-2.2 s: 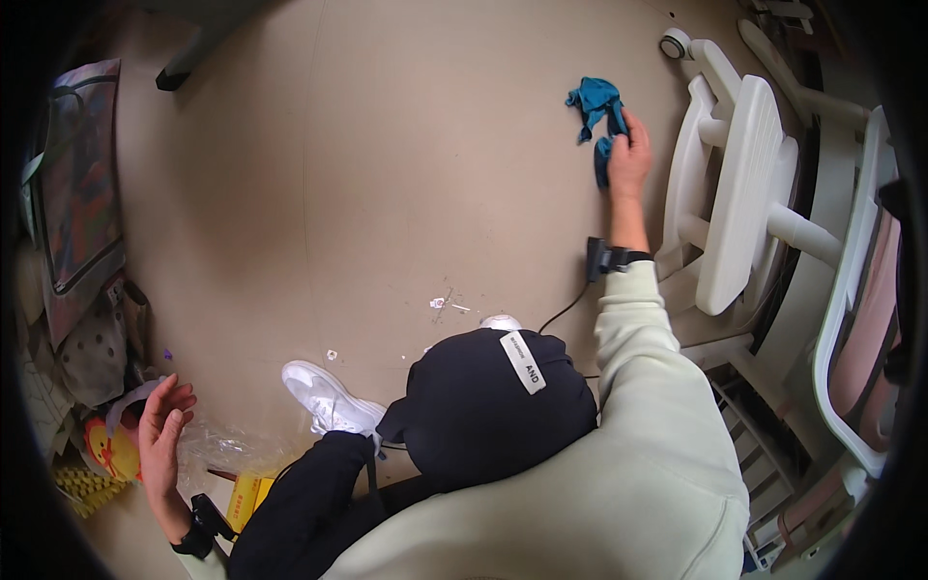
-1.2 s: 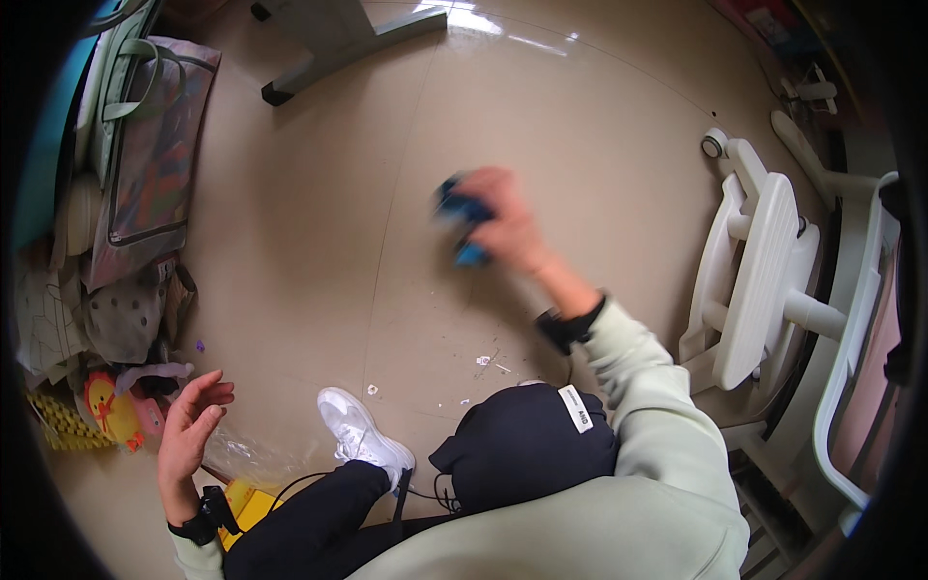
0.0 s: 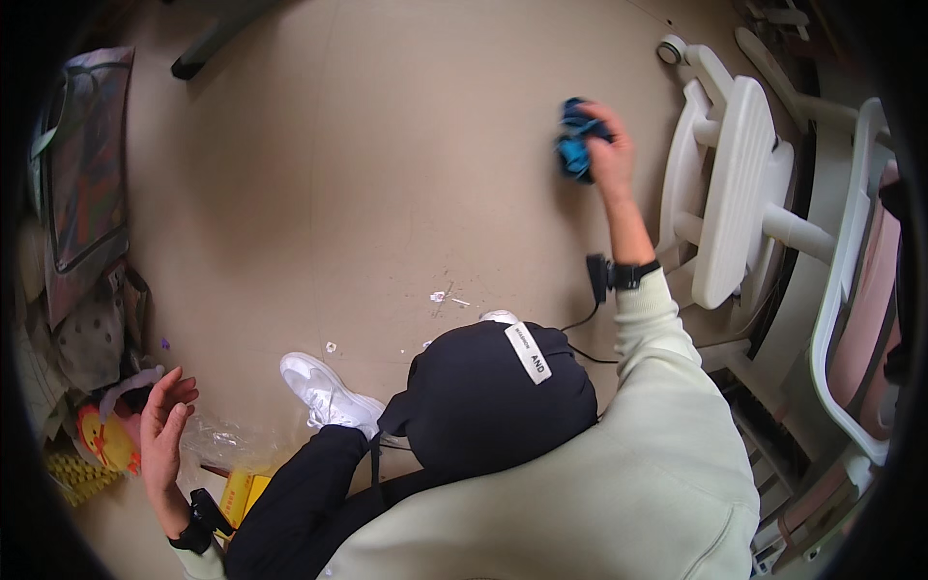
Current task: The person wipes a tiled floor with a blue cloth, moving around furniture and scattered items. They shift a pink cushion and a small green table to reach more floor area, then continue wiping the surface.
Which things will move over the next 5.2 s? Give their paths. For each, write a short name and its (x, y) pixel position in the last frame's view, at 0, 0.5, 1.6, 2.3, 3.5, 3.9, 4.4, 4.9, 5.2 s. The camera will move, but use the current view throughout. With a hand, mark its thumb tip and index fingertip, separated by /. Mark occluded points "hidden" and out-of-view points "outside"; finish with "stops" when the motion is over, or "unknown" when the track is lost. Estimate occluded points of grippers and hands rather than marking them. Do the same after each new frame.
blue cloth: (580, 141) (432, 241) (406, 161) (320, 309) (326, 389) stops
clear crumpled plastic bag: (232, 445) (232, 445) (232, 445) (232, 445) (199, 472) (197, 506) (194, 492) (200, 513) (207, 531)
left hand: (185, 406)/(180, 370) (185, 344)/(187, 302) (149, 415)/(145, 385) (297, 377)/(252, 329) (214, 482)/(212, 482) (192, 517)/(186, 521) (189, 487)/(179, 490) (204, 526)/(212, 531) (211, 532)/(206, 533)
right hand: (583, 143)/(575, 113) (463, 228)/(441, 218) (415, 149)/(390, 136) (268, 350)/(264, 323) (315, 419)/(304, 383) (322, 431)/(306, 409) (391, 396)/(376, 372) (368, 392)/(356, 369) (341, 384)/(330, 362)

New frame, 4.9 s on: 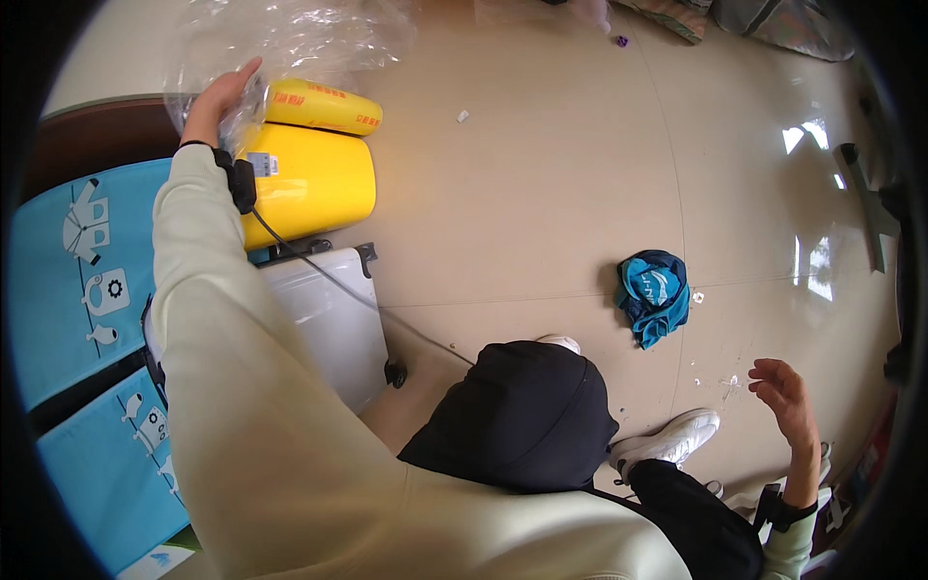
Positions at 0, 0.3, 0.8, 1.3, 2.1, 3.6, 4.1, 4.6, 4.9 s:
blue cloth: (652, 296) (652, 296) (651, 296) (509, 191) (583, 307) (407, 126) (529, 236) (467, 54) (605, 187)
clear crumpled plastic bag: (276, 55) (284, 61) (311, 38) stops
left hand: (252, 62)/(236, 80) (276, 72)/(264, 63) (624, 300)/(641, 289) (502, 236)/(496, 224) (491, 169)/(497, 163) (431, 114)/(405, 104) (514, 216)/(522, 205) (498, 45)/(473, 27) (627, 216)/(643, 202)
right hand: (761, 392)/(758, 369) (768, 370)/(763, 346) (764, 363)/(759, 344) (746, 185)/(763, 171) (733, 186)/(757, 171) (733, 192)/(756, 178) stops

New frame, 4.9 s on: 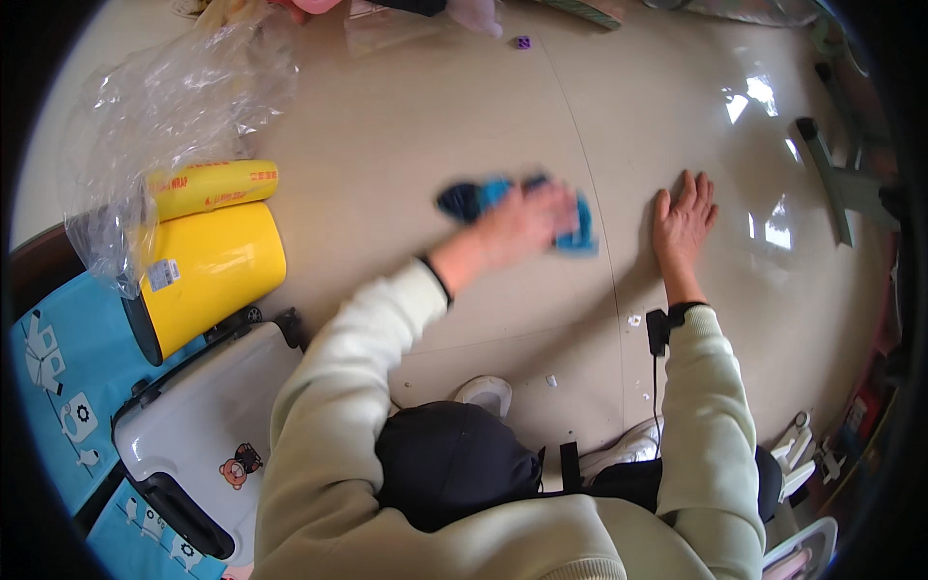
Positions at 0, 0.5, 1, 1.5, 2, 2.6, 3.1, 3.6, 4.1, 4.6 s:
blue cloth: (519, 212) (325, 219) (479, 198) (617, 312) (352, 149) (560, 375) (622, 336) (670, 457) (668, 435) (718, 422)
left hand: (547, 241)/(564, 221) (328, 210)/(317, 194) (473, 178)/(477, 151) (635, 355)/(655, 359) (344, 128)/(342, 113) (559, 352)/(574, 350) (619, 358)/(642, 357) (683, 485)/(689, 464) (607, 220)/(598, 203) (516, 115)/(516, 97)
right hand: (663, 193)/(690, 174) (648, 213)/(649, 211) (785, 289)/(783, 280) (694, 519)/(695, 510) (621, 526)/(603, 509) (619, 510)/(618, 486) (614, 499)/(614, 480) (673, 461)/(694, 444) (644, 443)/(661, 437) (724, 422)/(735, 425)

